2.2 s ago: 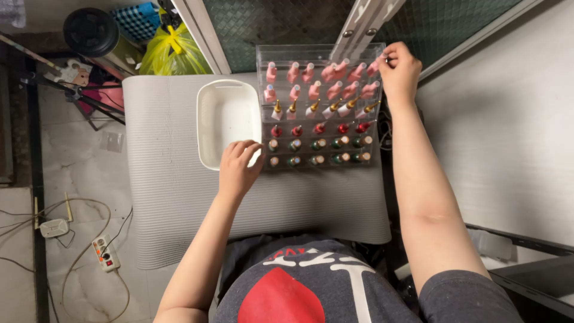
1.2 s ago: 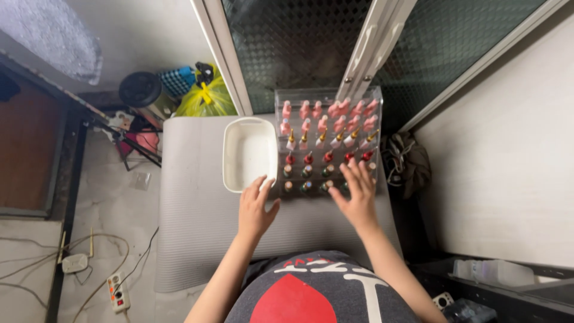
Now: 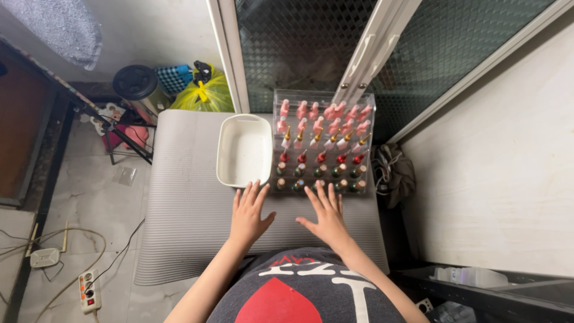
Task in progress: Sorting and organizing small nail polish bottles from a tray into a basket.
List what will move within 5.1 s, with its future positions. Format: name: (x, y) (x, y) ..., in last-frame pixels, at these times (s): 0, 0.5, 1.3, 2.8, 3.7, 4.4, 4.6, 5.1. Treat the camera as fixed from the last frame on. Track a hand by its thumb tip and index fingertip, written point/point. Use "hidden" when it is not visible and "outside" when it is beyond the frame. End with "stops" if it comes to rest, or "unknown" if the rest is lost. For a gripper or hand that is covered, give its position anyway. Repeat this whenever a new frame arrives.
dark green nail polish bottle: (281, 184) (281, 184) (266, 178) (257, 171) stops
dark green nail polish bottle: (281, 168) (281, 168) (281, 168) (235, 176) stops
red nail polish bottle: (283, 156) (283, 156) (283, 156) (283, 156) (283, 156) (247, 153) (246, 164) (244, 161)
left hand: (273, 214)/(266, 185) (275, 211)/(271, 186) (263, 182)/(261, 176) (249, 185)/(230, 163) stops
right hand: (296, 221)/(307, 188) (297, 217)/(306, 187) (302, 200)/(302, 183) (278, 172)/(279, 161) (255, 166)/(253, 157) (250, 156)/(250, 152) (246, 164)/(246, 164) (286, 128)/(294, 114)

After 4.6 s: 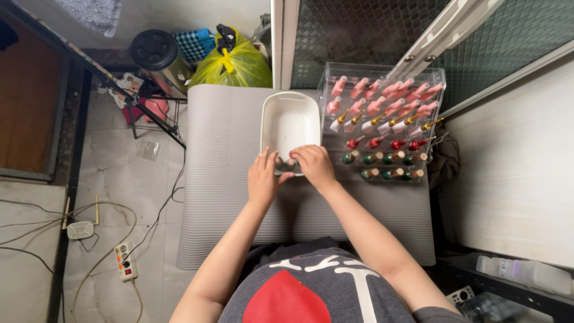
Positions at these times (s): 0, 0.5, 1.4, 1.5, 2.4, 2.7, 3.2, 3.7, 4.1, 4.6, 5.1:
red nail polish bottle: (353, 143) (353, 143) (353, 143) (353, 143) (353, 143) (344, 137) (326, 126) (292, 142) stops
white nail polish bottle with gold cap: (337, 123) (337, 122) (303, 149) stops
white nail polish bottle with gold cap: (352, 124) (352, 124) (352, 124) (346, 126) (303, 145) (303, 139) stops
pink nail polish bottle: (334, 105) (334, 105) (334, 105) (334, 105) (334, 105) (334, 105) (334, 105) (333, 105) (332, 105) (282, 125) (278, 148)
right hand: (295, 154)/(294, 154) (340, 115)/(351, 99) (327, 126)/(328, 123) (341, 117)/(346, 112) (307, 142)/(307, 140) (347, 133)/(350, 128) (334, 128)/(338, 125) (294, 137)/(295, 137) (331, 104)/(340, 92) (286, 126)/(287, 121) (297, 114)/(296, 109)

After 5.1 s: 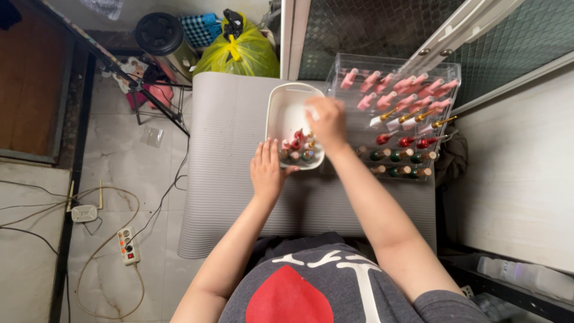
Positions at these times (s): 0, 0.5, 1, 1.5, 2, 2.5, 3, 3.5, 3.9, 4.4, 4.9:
pink nail polish bottle: (349, 78) (344, 74) (286, 131) (289, 137) stops
pink nail polish bottle: (366, 101) (366, 101) (366, 101) (348, 98) (328, 93) (279, 145) stops
pink nail polish bottle: (370, 81) (370, 81) (370, 81) (370, 81) (370, 81) (370, 81) (362, 82) (313, 98) (281, 137) stops
right hand: (307, 110)/(307, 105) (347, 75)/(349, 69) (286, 127)/(285, 127) (348, 89)/(351, 84) (332, 92)/(329, 88) (278, 139)/(280, 143) (359, 84)/(363, 71) (316, 93)/(315, 94) (279, 133)/(280, 132) (349, 99)/(351, 91) (382, 78)/(382, 73)

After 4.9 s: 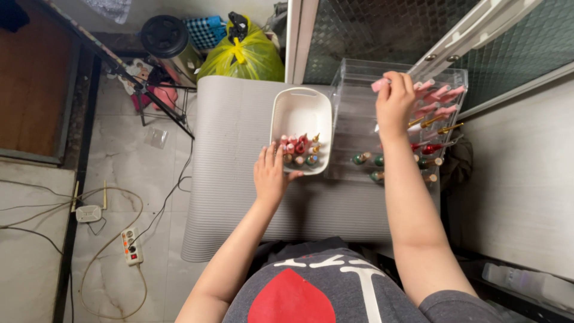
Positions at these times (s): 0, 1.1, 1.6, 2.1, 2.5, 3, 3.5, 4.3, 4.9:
dark green nail polish bottle: (361, 159) (361, 159) (361, 159) (361, 159) (361, 159) (361, 159) (358, 160) (307, 134) (324, 133)
pink nail polish bottle: (380, 84) (288, 133) stops
pink nail polish bottle: (391, 106) (391, 106) (389, 108) (303, 120) (302, 132) (296, 137) stops
left hand: (302, 174)/(279, 146) (303, 174)/(280, 147) (303, 174)/(281, 147) (301, 174)/(279, 147) (301, 175)/(281, 146) (342, 164)/(349, 151) (357, 161)/(354, 157) (299, 131)/(298, 131) (380, 166)/(393, 151)
right hand: (387, 82)/(387, 77) (327, 112)/(328, 104) (392, 103)/(392, 98) (304, 115)/(304, 112) (304, 126)/(303, 120) (389, 162)/(391, 158) (378, 176)/(381, 163) (377, 174)/(378, 167) (403, 170)/(403, 160)

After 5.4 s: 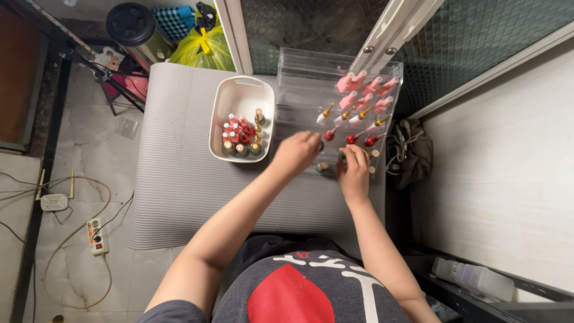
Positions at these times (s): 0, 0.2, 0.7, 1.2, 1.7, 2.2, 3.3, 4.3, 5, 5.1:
dark green nail polish bottle: (319, 145) (277, 111) (260, 113) (248, 114) stops
dark green nail polish bottle: (323, 167) (323, 167) (323, 167) (323, 167) (311, 148) (261, 104) stops
dark green nail polish bottle: (343, 155) (343, 155) (343, 155) (343, 154) (343, 153) (344, 153) (346, 152) hidden (250, 101) (250, 101)
dark green nail polish bottle: hidden hidden hidden hidden hidden hidden (346, 168) (345, 168) (333, 153) (328, 151)
left hand: (318, 147)/(318, 139) (279, 110)/(273, 100) (247, 108)/(250, 109) (316, 157)/(317, 144) (310, 148)/(307, 143) (259, 100)/(258, 97) (339, 155)/(348, 148) (249, 92)/(245, 90) (315, 153)/(313, 136) (323, 164)/(322, 143)
right hand: (341, 159)/(342, 150) (339, 159)/(341, 151) (338, 160)/(341, 151) (347, 154)/(346, 149) (344, 154)/(345, 147) (343, 155)/(345, 148) (355, 163)/(357, 157) (345, 168)/(347, 163) (336, 152)/(343, 145) (332, 150)/(339, 142)

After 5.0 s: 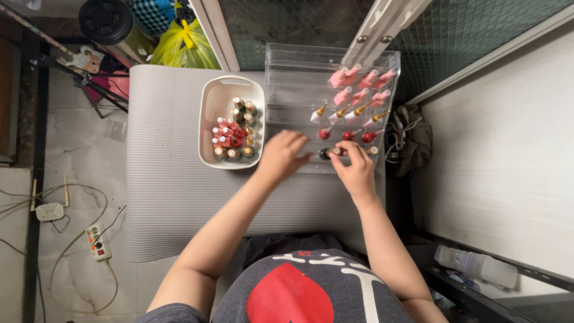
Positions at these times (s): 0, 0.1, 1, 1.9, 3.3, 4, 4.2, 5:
dark green nail polish bottle: (328, 153) (323, 153) (246, 86) (252, 98) (250, 99) (250, 99) hidden hidden
red nail polish bottle: (325, 134) (325, 134) (325, 134) (325, 134) (222, 102) (222, 115) (224, 118) hidden
red nail polish bottle: (348, 135) (348, 135) (348, 135) (348, 135) (349, 137) (339, 131) (271, 112) (235, 116)
left hand: (310, 155)/(307, 139) (319, 166)/(317, 145) (255, 89)/(248, 82) (256, 98)/(248, 85) (216, 95)/(212, 91) (217, 112)/(217, 110) (219, 114)/(219, 115) (225, 116)/(223, 115)
right hand: (332, 153)/(339, 145) (327, 152)/(335, 144) (341, 154)/(346, 145) (342, 154)/(348, 145) (356, 136)/(360, 132) (347, 127)/(351, 122) (281, 109)/(283, 103) (237, 114)/(237, 104)

